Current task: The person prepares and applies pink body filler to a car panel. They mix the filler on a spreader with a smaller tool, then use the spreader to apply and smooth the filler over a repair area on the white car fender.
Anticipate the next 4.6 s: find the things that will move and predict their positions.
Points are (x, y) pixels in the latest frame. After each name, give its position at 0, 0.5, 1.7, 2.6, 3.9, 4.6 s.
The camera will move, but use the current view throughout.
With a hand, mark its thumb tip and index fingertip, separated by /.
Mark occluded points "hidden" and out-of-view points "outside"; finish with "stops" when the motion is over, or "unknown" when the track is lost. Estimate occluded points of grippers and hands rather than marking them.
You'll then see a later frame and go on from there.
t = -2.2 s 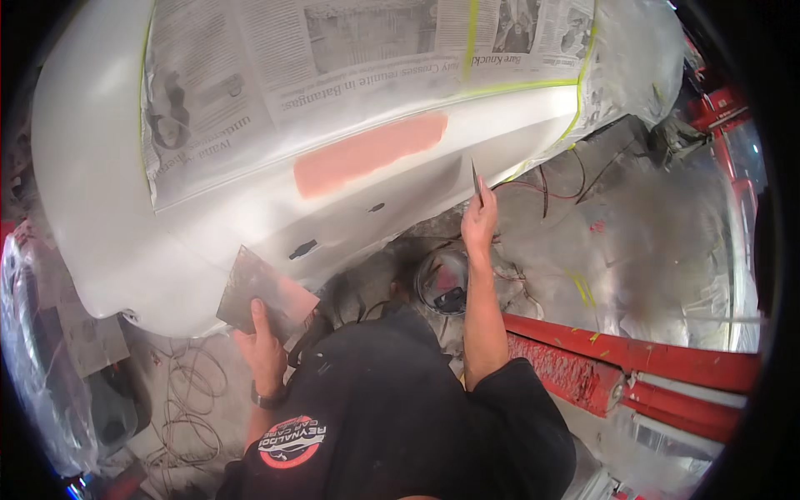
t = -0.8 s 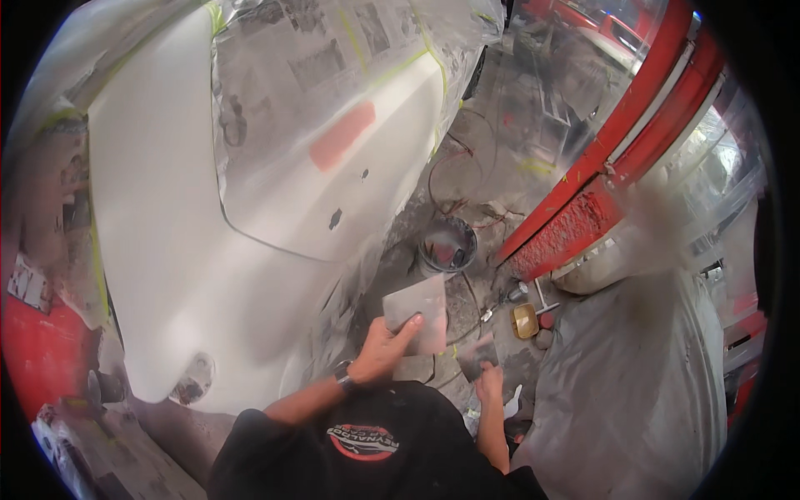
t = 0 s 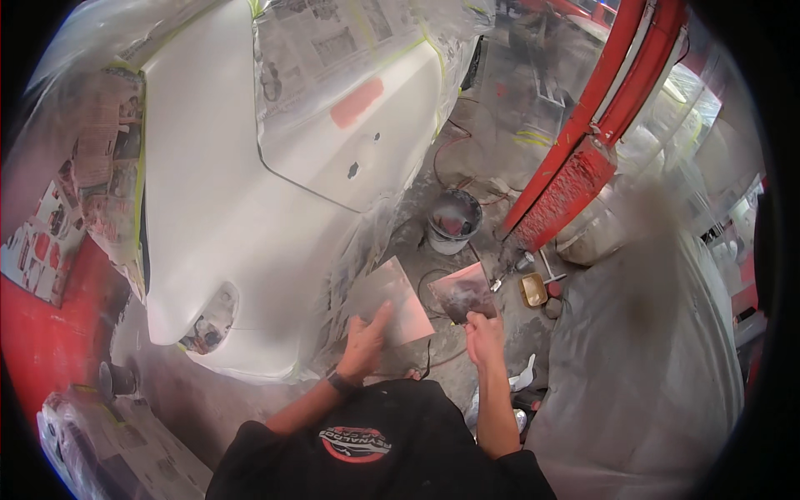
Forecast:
large metal filler spreader: (390, 304) (335, 313) (401, 335) (509, 358) (540, 335) (522, 388)
smaller metal filler spreader: (464, 294) (386, 360) (496, 416) (549, 412) hidden (552, 441)
left hand: (386, 305)/(394, 306) (326, 316)/(339, 314) (394, 341)/(405, 335) (510, 348)/(515, 346) (541, 347)/(548, 343) (532, 372)/(540, 381)
right hand: (467, 316)/(465, 296) (417, 376)/(397, 348) (494, 422)/(505, 406) (536, 417)/(552, 395) (518, 432)/(538, 418) (547, 446)/(558, 429)

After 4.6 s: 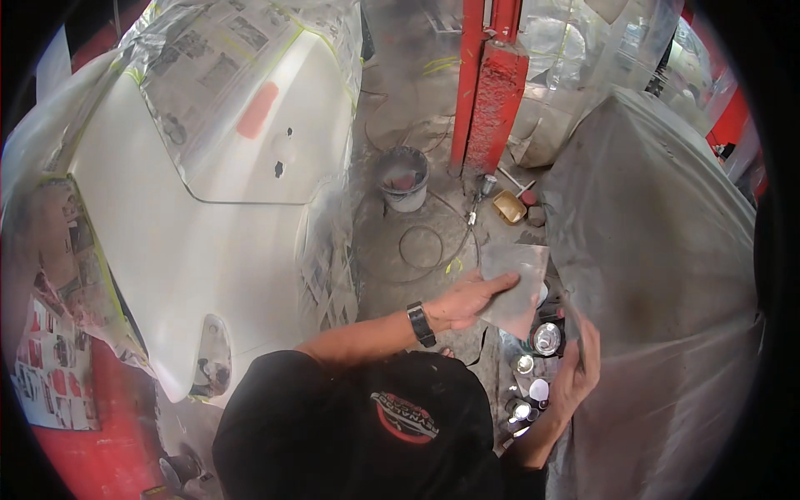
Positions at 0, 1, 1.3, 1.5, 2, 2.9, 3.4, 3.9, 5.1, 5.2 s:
large metal filler spreader: (512, 287) (519, 257) (512, 232) (496, 228) (505, 228) (507, 261) (498, 251) (465, 264) (333, 378) (333, 381)
smaller metal filler spreader: (571, 327) (542, 303) (555, 297) (563, 321) (514, 331) (564, 312) (506, 312) (497, 289) (419, 398) (420, 399)
left hand: (515, 267)/(529, 273) (521, 261)/(531, 252) (514, 238)/(522, 229) (495, 232)/(502, 220) (503, 231)/(512, 224) (508, 254)/(515, 250) (499, 244)/(492, 259) (463, 266)/(467, 259) (329, 379)/(351, 369) (327, 382)/(352, 372)
right hand: (569, 335)/(571, 312) (533, 326)/(535, 301) (554, 323)/(555, 301) (579, 330)/(582, 315) (546, 308)/(529, 297) (553, 322)/(560, 297) (497, 341)/(495, 307) (510, 325)/(501, 289) (433, 406)/(428, 383) (431, 411)/(427, 387)

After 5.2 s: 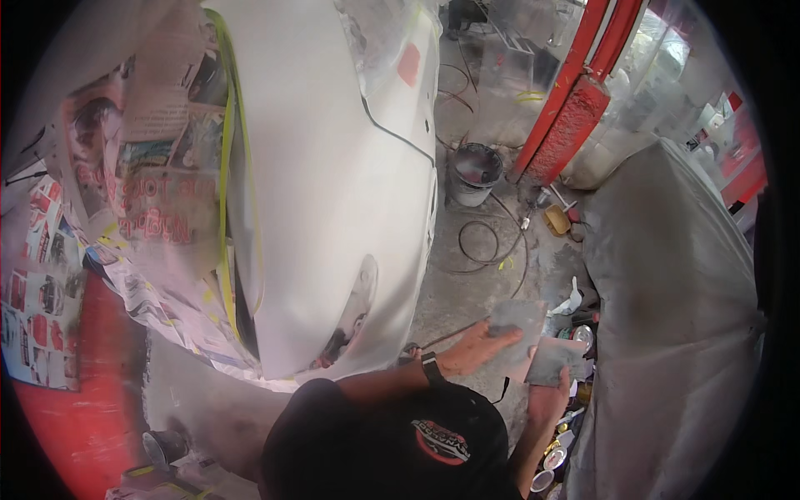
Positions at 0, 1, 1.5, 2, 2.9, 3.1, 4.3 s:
large metal filler spreader: (515, 337) (481, 383) (500, 376) (462, 375) (521, 379) (512, 363) (519, 455)
smaller metal filler spreader: (555, 361) (505, 460) (479, 430) (444, 420) (543, 434) (527, 421) (490, 409)
left hand: (523, 335)/(527, 329) (478, 386)/(488, 385) (481, 378)/(498, 375) (455, 373)/(459, 377) (525, 365)/(527, 371) (514, 351)/(518, 356) (497, 459)/(516, 496)
right hand: (568, 369)/(560, 350) (507, 471)/(514, 462) (458, 452)/(478, 435) (429, 438)/(452, 420) (555, 437)/(537, 438) (538, 424)/(523, 419) (501, 417)/(488, 413)

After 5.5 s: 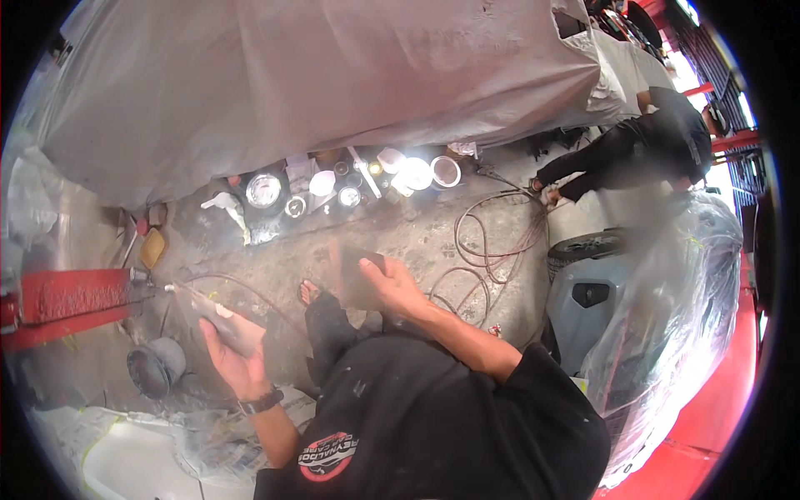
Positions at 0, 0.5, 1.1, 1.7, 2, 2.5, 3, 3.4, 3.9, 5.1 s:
large metal filler spreader: (222, 320) (273, 230) (286, 235) (292, 228) (288, 204) (317, 197) (313, 193) (307, 190) (294, 196) (288, 198)
smaller metal filler spreader: (358, 275) (373, 252) (338, 228) (330, 212) (316, 205) (330, 187) (337, 174) (330, 189) (334, 176) (330, 178)
left hand: (203, 324)/(215, 307) (284, 235)/(277, 226) (297, 239)/(284, 236) (285, 230)/(286, 224) (283, 211)/(281, 203) (312, 201)/(319, 207) (314, 193)/(317, 192) (304, 194)/(310, 198) (287, 200)/(292, 191) (284, 202)/(291, 193)
right hand: (361, 263)/(353, 271) (372, 250)/(373, 253) (350, 220)/(344, 213) (342, 216)/(329, 210) (334, 209)/(320, 202) (336, 191)/(326, 188) (349, 177)/(338, 170) (339, 197)/(326, 195) (341, 184)/(330, 176) (339, 178)/(331, 174)

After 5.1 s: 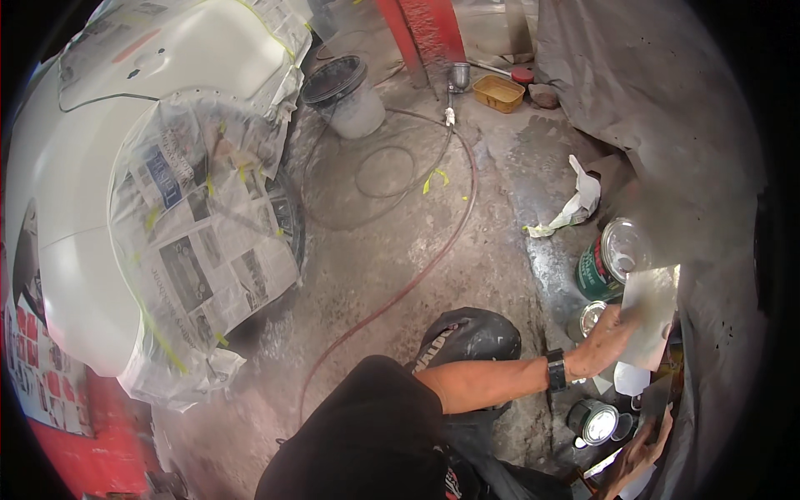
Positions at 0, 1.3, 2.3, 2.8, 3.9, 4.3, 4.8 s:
large metal filler spreader: (648, 316) (651, 328) (617, 311) (626, 348) (628, 333) (622, 360) (631, 326)
smaller metal filler spreader: (655, 403) (616, 405) (609, 369) (634, 379) (661, 386) (652, 377) (644, 376)
left hand: (645, 307)/(653, 321) (642, 333)/(633, 350) (623, 327)/(606, 358) (625, 347)/(604, 361) (628, 321)/(633, 313) (627, 344)/(622, 359) (632, 323)/(638, 317)
right hand: (654, 422)/(663, 403) (617, 405)/(631, 381) (597, 397)/(614, 367) (619, 403)/(644, 379) (653, 406)/(661, 390) (643, 396)/(654, 378) (625, 414)/(644, 382)

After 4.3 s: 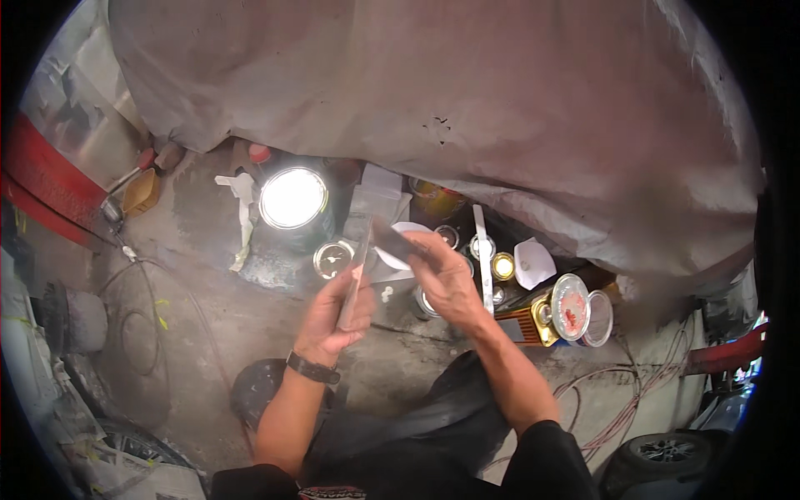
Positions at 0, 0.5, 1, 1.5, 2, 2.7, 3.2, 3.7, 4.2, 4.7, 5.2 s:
large metal filler spreader: (356, 275) (326, 252) (348, 262) (325, 258) (331, 256) (315, 254) (321, 259) (301, 260) (331, 261) (304, 255) (309, 251)
smaller metal filler spreader: (400, 245) (387, 258) (423, 225) (393, 289) (375, 283) (356, 292) (355, 290) (402, 285) (421, 261) (396, 273) (371, 296)
left hand: (343, 263)/(355, 274) (319, 254)/(326, 238) (344, 259)/(355, 252) (319, 256)/(329, 255) (325, 255)/(331, 238) (305, 261)/(337, 282) (315, 260)/(336, 302) (286, 254)/(304, 245) (321, 263)/(329, 244) (280, 249)/(291, 231) (293, 256)/(312, 255)
right hand: (414, 263)/(403, 244) (419, 291)/(388, 265) (442, 268)/(423, 234) (404, 322)/(370, 307) (409, 300)/(374, 272) (389, 331)/(358, 300) (376, 312)/(357, 280) (410, 256)/(401, 254) (434, 232)/(424, 243) (422, 297)/(410, 270) (391, 329)/(366, 301)

